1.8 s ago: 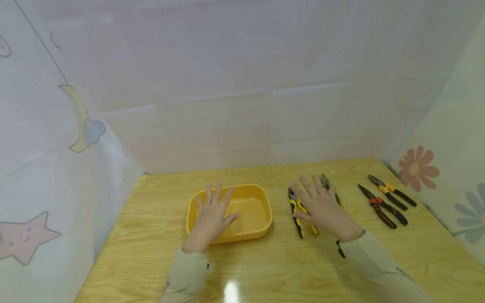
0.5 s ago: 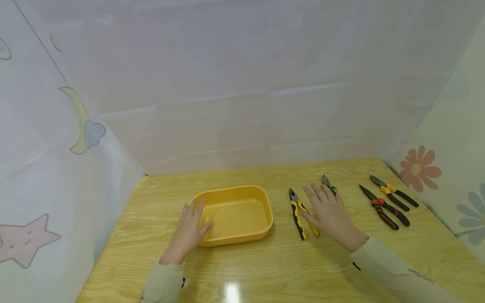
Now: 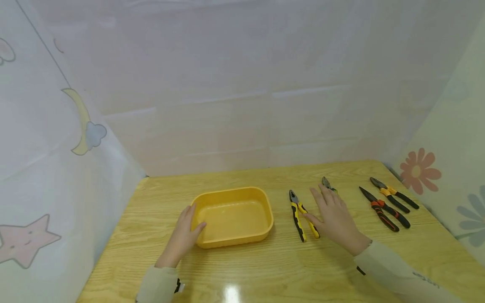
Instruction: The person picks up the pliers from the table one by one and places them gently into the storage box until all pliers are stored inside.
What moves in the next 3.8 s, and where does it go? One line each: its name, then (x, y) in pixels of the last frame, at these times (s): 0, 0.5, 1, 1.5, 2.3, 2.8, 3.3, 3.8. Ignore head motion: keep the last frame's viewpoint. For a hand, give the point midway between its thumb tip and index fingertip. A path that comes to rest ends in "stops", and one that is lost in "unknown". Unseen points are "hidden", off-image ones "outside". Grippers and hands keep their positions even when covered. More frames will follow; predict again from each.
left hand: (203, 214) (198, 214) (192, 215) (191, 215) (195, 217) stops
right hand: (314, 202) (315, 205) (314, 208) (313, 208) (309, 211) (308, 211) (305, 213) (301, 215)

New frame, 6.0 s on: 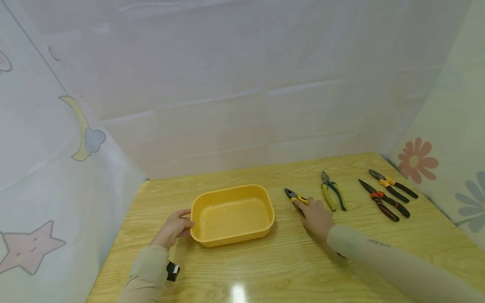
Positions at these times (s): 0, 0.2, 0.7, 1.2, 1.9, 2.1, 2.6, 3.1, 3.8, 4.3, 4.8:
yellow and black pliers: (299, 202) (299, 202) (300, 200) (299, 198) (290, 200) (288, 200) (279, 203) (270, 205) (259, 208) (251, 210) (244, 210)
right hand: (303, 210) (303, 210) (305, 209) (308, 208) (301, 211) (299, 211) (289, 214) (281, 216) (270, 218) (263, 221) (256, 221)

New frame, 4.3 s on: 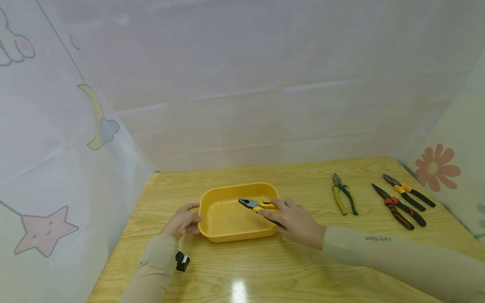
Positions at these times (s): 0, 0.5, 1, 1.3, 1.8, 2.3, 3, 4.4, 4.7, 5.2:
yellow and black pliers: (261, 208) (253, 208) (247, 208) (243, 206) (240, 208) (238, 212) (237, 217) (233, 227) stops
right hand: (272, 220) (265, 220) (259, 219) (255, 217) (252, 215) (248, 219) (248, 226) (247, 230) (252, 225) (262, 218)

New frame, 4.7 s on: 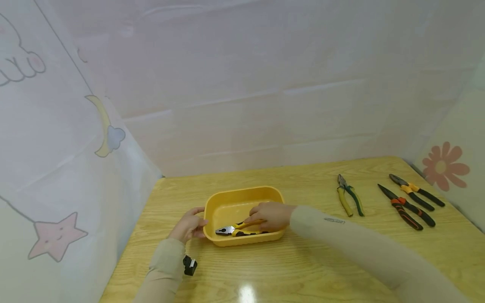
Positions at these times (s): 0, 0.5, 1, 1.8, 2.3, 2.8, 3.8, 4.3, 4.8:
right hand: (256, 228) (266, 220) (276, 215) (286, 212) (294, 212) (304, 210) (320, 210) (328, 211) (331, 210)

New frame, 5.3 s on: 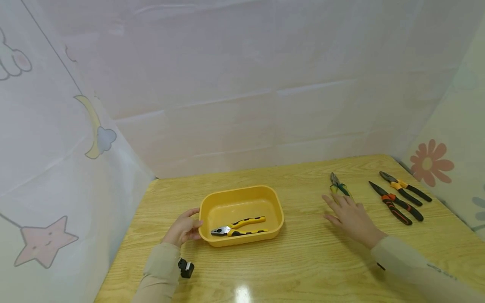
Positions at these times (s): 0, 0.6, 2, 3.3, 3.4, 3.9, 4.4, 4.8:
right hand: (330, 207) (336, 204) (342, 200) (341, 191) stops

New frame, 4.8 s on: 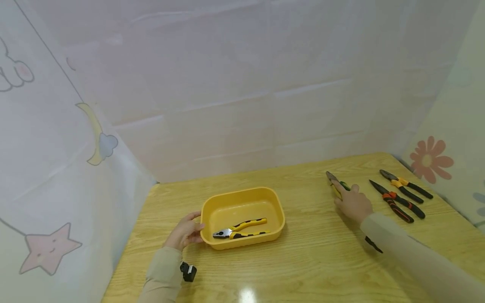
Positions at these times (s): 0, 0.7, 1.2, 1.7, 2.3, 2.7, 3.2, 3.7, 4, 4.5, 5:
green-handled pliers: (338, 184) (331, 184) (326, 186) (318, 186) (304, 189) (295, 192) (289, 194) (283, 197) (279, 197) (272, 200) (266, 203)
right hand: (341, 190) (335, 192) (331, 194) (324, 196) (312, 200) (304, 203) (298, 204) (292, 206) (287, 208) (281, 210) (273, 212)

